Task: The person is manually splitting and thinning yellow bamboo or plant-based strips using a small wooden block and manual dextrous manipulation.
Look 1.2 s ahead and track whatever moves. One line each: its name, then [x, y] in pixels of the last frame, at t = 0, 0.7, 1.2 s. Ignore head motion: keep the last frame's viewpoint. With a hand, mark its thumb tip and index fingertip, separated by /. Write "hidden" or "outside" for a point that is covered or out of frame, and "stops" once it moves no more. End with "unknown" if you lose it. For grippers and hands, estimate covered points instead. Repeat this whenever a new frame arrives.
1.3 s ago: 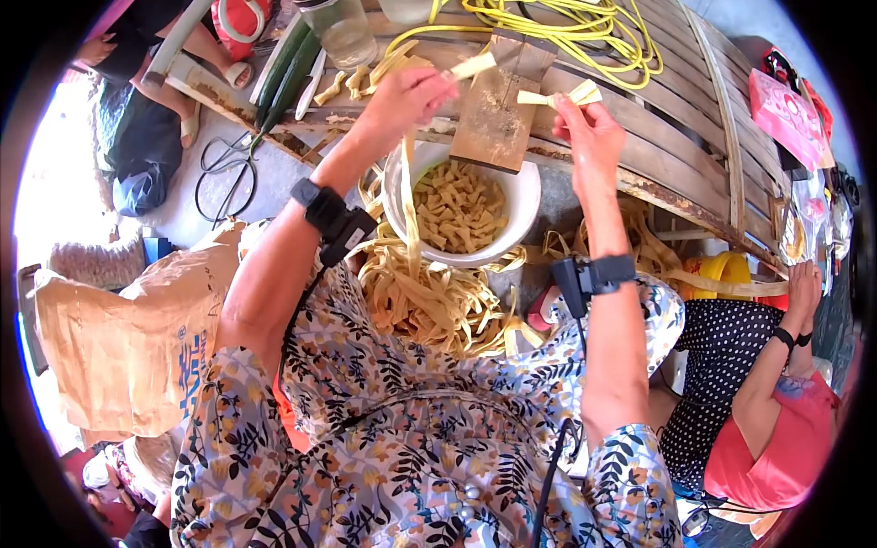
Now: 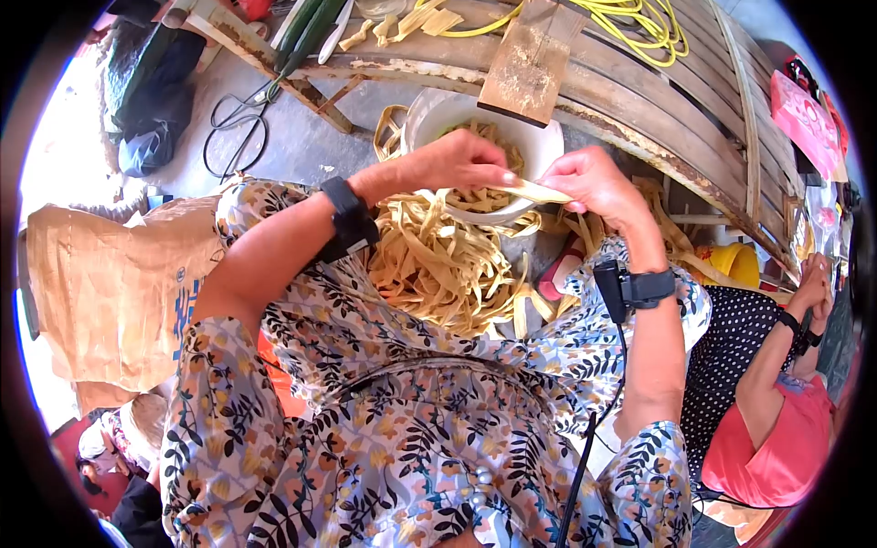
long flat yellow strip: [534, 192] [476, 147] [503, 158]
left hand: [503, 186]/[499, 184] [558, 91]/[554, 125] [519, 151]/[530, 179]
right hand: [542, 180]/[542, 193] [633, 111]/[532, 112] [501, 150]/[495, 128]

